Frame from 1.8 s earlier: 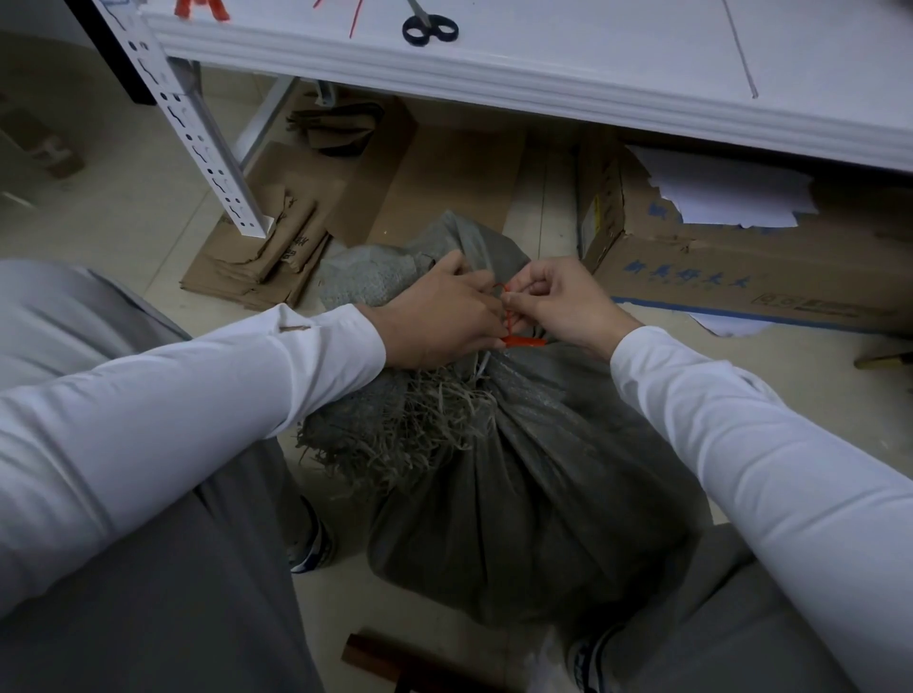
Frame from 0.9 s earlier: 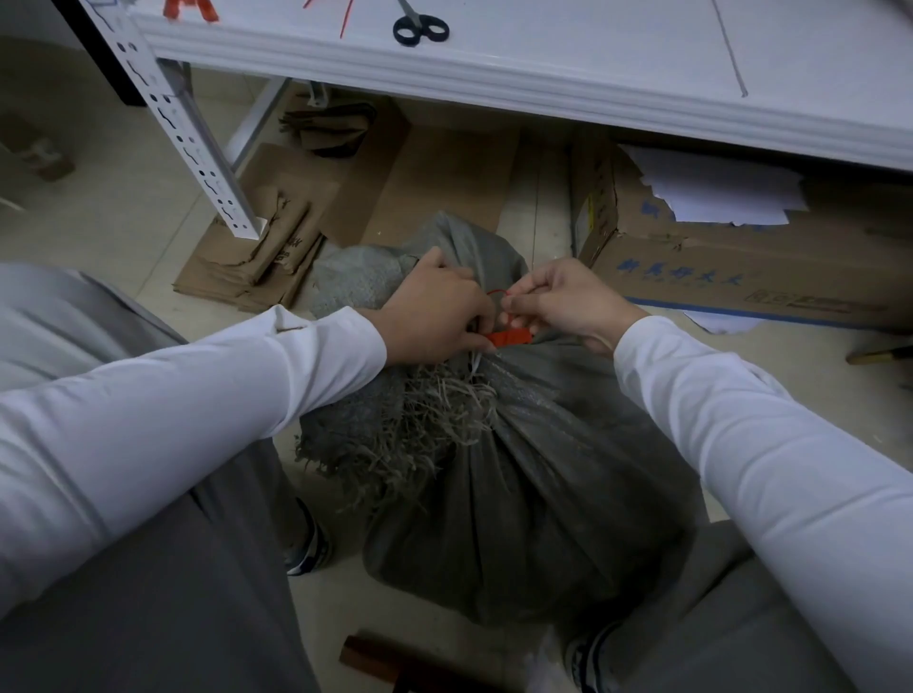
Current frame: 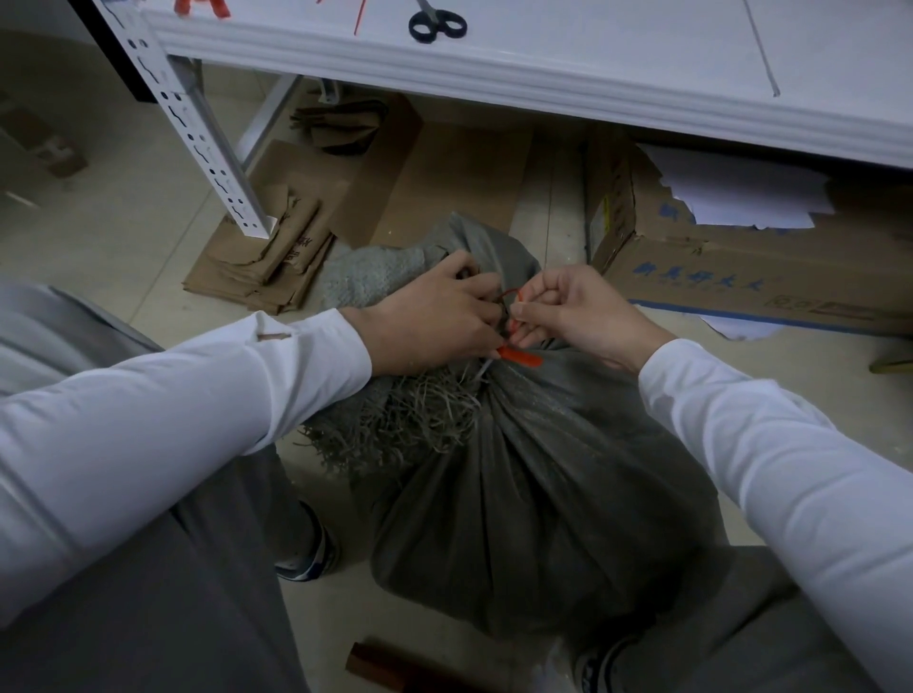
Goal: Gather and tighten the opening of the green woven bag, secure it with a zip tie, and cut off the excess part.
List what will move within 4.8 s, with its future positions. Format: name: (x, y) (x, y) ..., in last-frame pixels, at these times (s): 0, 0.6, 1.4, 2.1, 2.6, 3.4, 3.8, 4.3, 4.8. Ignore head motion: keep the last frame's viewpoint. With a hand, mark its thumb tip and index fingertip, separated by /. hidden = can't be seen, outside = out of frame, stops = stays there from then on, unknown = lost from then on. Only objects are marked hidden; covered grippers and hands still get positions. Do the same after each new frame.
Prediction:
left hand: (498, 346)/(485, 343) (504, 347)/(484, 344) (506, 346)/(484, 343) (506, 340)/(478, 339) (509, 339)/(487, 336) (510, 334)/(495, 330) (515, 347)/(497, 340) (510, 349)/(492, 343) (519, 357)/(502, 351)
right hand: (510, 311)/(511, 313) (511, 308)/(514, 307) (509, 307)/(510, 308) (504, 308)/(507, 312) (504, 308)/(509, 309) (502, 317)/(509, 320) (496, 293)/(502, 325) (500, 320)/(508, 342) (502, 319)/(508, 337)

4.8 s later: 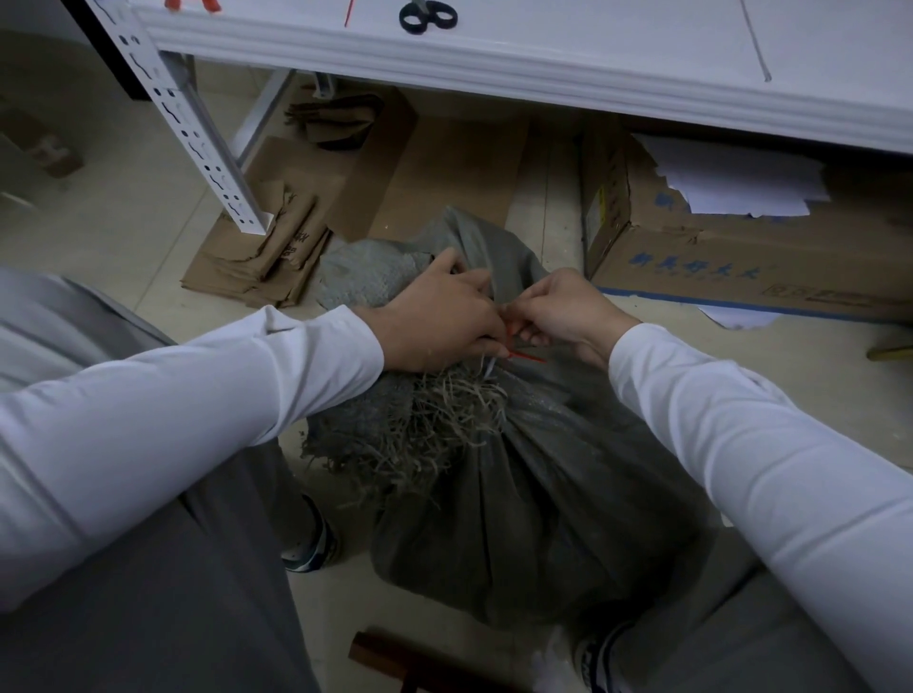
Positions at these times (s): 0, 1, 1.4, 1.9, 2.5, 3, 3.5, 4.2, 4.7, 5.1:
red zip tie: (519, 351) (505, 329) (500, 329) (493, 342) (496, 333) (510, 321) (500, 317) (504, 311) (503, 295) (494, 331)
left hand: (513, 345)/(497, 340) (502, 328)/(489, 315) (490, 348)/(464, 350) (493, 342)/(474, 355) (499, 364)/(475, 380) (504, 360)/(481, 359) (467, 318)/(488, 298) (499, 329)/(515, 316) (493, 314)/(505, 296) (484, 313)/(496, 304)
right hand: (496, 309)/(503, 326) (511, 336)/(509, 341) (514, 325)/(509, 342) (508, 338)/(505, 360) (512, 324)/(506, 330) (507, 357)/(505, 363) (494, 345)/(497, 351) (499, 346)/(497, 343) (494, 336)/(495, 328) (496, 334)/(493, 331)

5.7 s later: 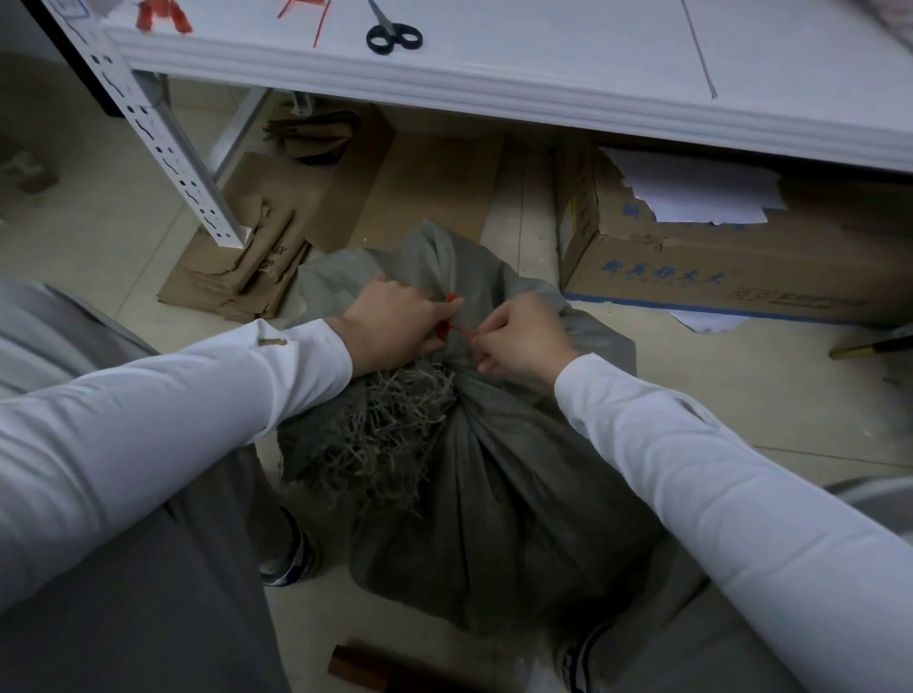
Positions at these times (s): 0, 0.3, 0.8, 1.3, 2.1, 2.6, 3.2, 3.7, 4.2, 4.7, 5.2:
green woven bag: (478, 440) (478, 443) (483, 444) (487, 441) (498, 448) (502, 434) (498, 397) (498, 397) (498, 397) (498, 397) (498, 420)
red zip tie: (448, 320) (451, 313) (453, 304) (431, 312) (427, 273) (424, 242) (424, 242) (424, 242) (424, 242) (470, 257) (502, 268)
black-handled scissors: (389, 30) (389, 30) (389, 30) (389, 30) (389, 30) (389, 30) (389, 30) (386, 28) (404, 43) (542, 226) (570, 286)
left hand: (448, 332)/(470, 284) (446, 348)/(475, 296) (453, 327)/(480, 294) (442, 334)/(459, 294) (399, 343)/(439, 267) (355, 233)/(383, 209) (293, 12)/(274, 38) (307, 28)/(303, 50) (321, 45)/(316, 67) (454, 272)/(443, 269) (466, 329)/(468, 307)
right hand: (478, 339)/(476, 349) (452, 338)/(470, 358) (445, 339)/(460, 362) (458, 322)/(476, 359) (478, 266)/(472, 287) (486, 217)/(477, 224) outside (376, 36)/(393, 45) (389, 58)/(412, 46) (539, 253)/(550, 266) (552, 309)/(574, 319)

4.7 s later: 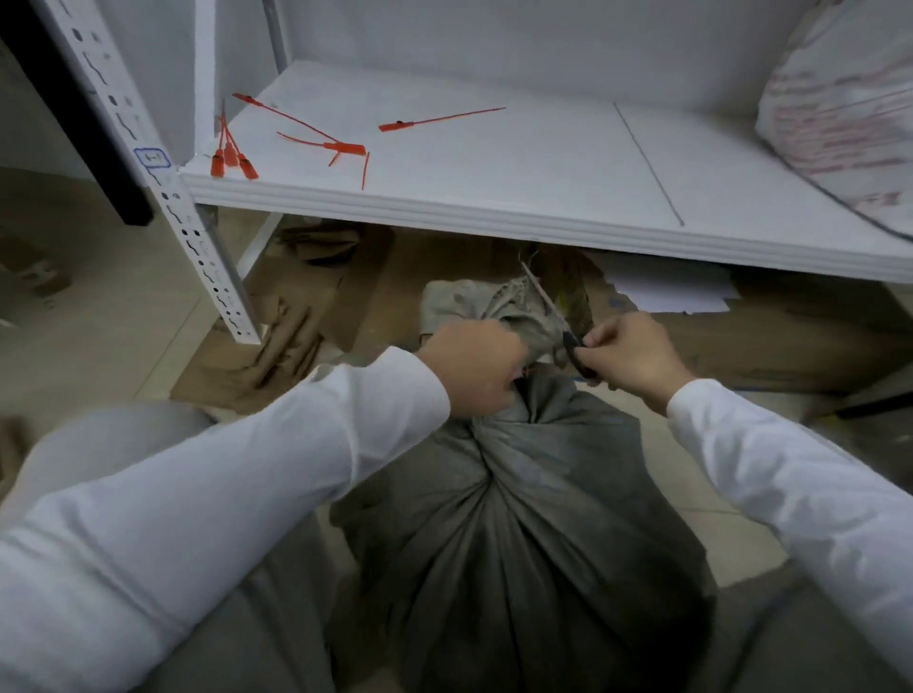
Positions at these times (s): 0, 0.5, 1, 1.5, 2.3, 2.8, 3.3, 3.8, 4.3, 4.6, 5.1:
green woven bag: (521, 500) (515, 506) (506, 511) (510, 500) (503, 494) stops
red zip tie: (521, 366) (538, 369) (539, 370) (516, 355) (525, 354) (560, 354) (563, 367) (567, 367) (566, 359) (559, 344) (579, 368)
black-handled scissors: (565, 332) (599, 383) (604, 390) (596, 414) (550, 407) (537, 429) (529, 424) (533, 422) (532, 423) (532, 425) (541, 422)
left hand: (509, 379)/(499, 377) (505, 423)/(501, 402) (523, 375)/(511, 378) (514, 342)/(501, 362) (534, 346)/(517, 350) (551, 359)/(536, 362) (561, 371)/(544, 376) (567, 370)/(547, 374) (560, 360)/(547, 366) (553, 350)/(538, 356) (571, 372)/(554, 378)
right hand: (570, 357)/(581, 368) (589, 406)/(610, 414) (595, 409)/(612, 420) (590, 432)/(626, 445) (542, 423)/(580, 437) (521, 422)/(557, 456) (525, 414)/(546, 444) (526, 410)/(554, 448) (531, 414)/(554, 445) (527, 418)/(556, 441) (546, 411)/(562, 436)

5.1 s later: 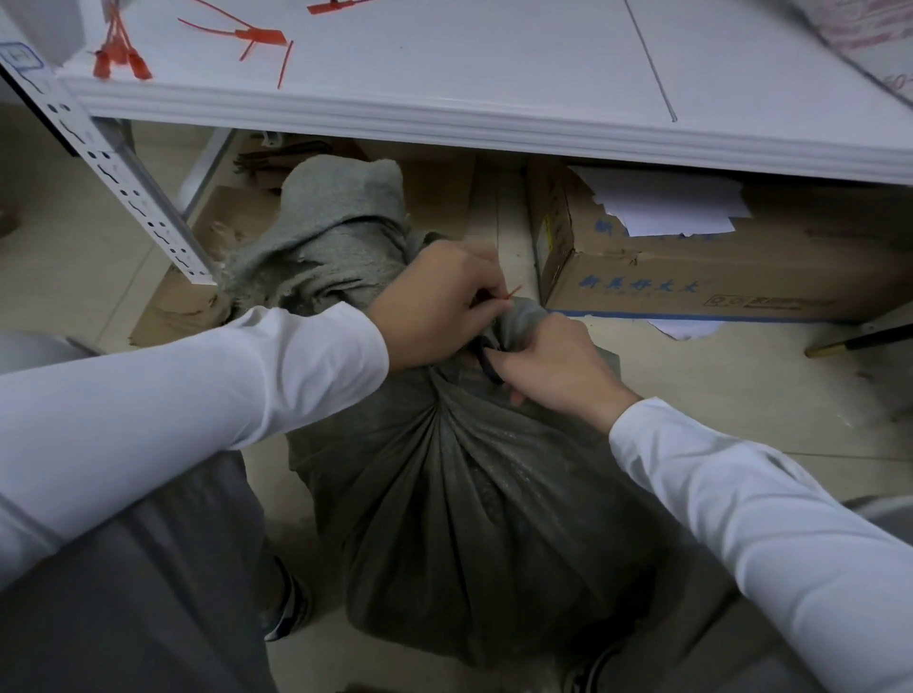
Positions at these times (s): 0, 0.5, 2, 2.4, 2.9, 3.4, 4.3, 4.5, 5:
black-handled scissors: (486, 360) (493, 361) (492, 192) (418, 88) (376, 73) stops
thin red zip tie tail piece: hidden (479, 266) (359, 113) (295, 39) (276, 6) (287, 29) (323, 65) stops
left hand: (509, 301)/(492, 309) (489, 234)/(474, 246) (330, 67)/(364, 97) (255, 32)/(286, 36) outside/(258, 6) (232, 7)/(258, 13) (211, 22)/(234, 51) (258, 63)/(276, 77) (406, 218)/(393, 219)
right hand: (484, 347)/(507, 374) (484, 360)/(512, 396) (461, 205)/(489, 221) (382, 78)/(420, 98) (356, 60)/(364, 44) outside (326, 57)/(340, 70) (357, 74)/(365, 97) (427, 353)/(470, 274)

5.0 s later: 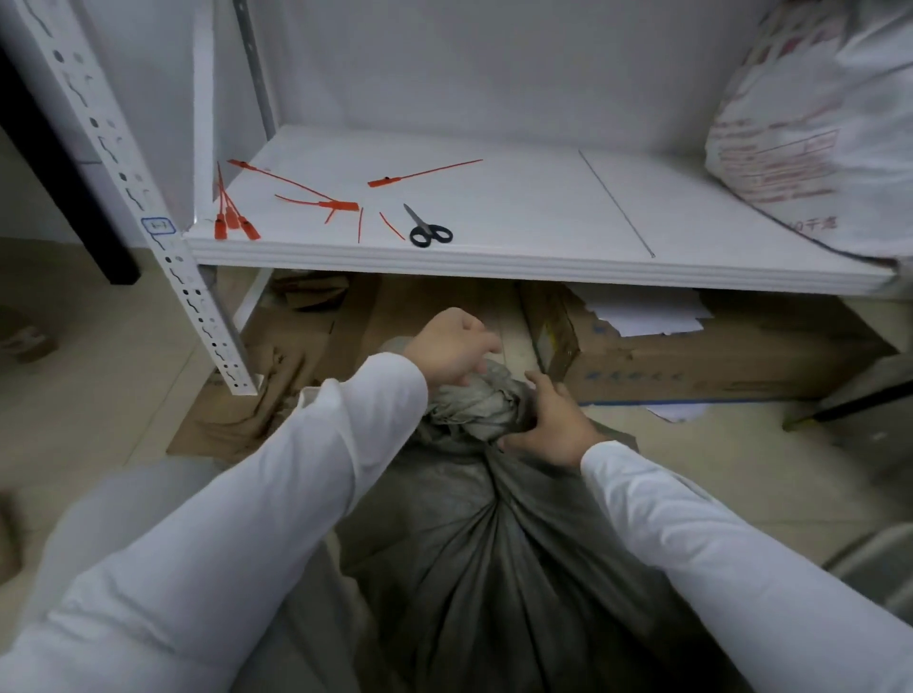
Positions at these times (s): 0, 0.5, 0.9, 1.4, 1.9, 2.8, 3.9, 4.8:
green woven bag: (506, 536) (507, 547) (511, 541) (508, 535) (507, 521) (514, 537) (511, 552) (527, 520)
left hand: (499, 342)/(492, 343) (530, 437)/(517, 460) (544, 424)/(526, 433) (535, 408)/(512, 414) (557, 412)/(533, 396) (551, 451)/(557, 427) (534, 523)/(509, 480) (500, 445)/(486, 459)
right hand: (499, 446)/(522, 378) (527, 471)/(536, 464) (531, 475)/(536, 462) (537, 461)/(546, 441) (530, 457)/(541, 419) (556, 490)/(547, 385) (558, 467)/(578, 442) (566, 425)/(602, 409)

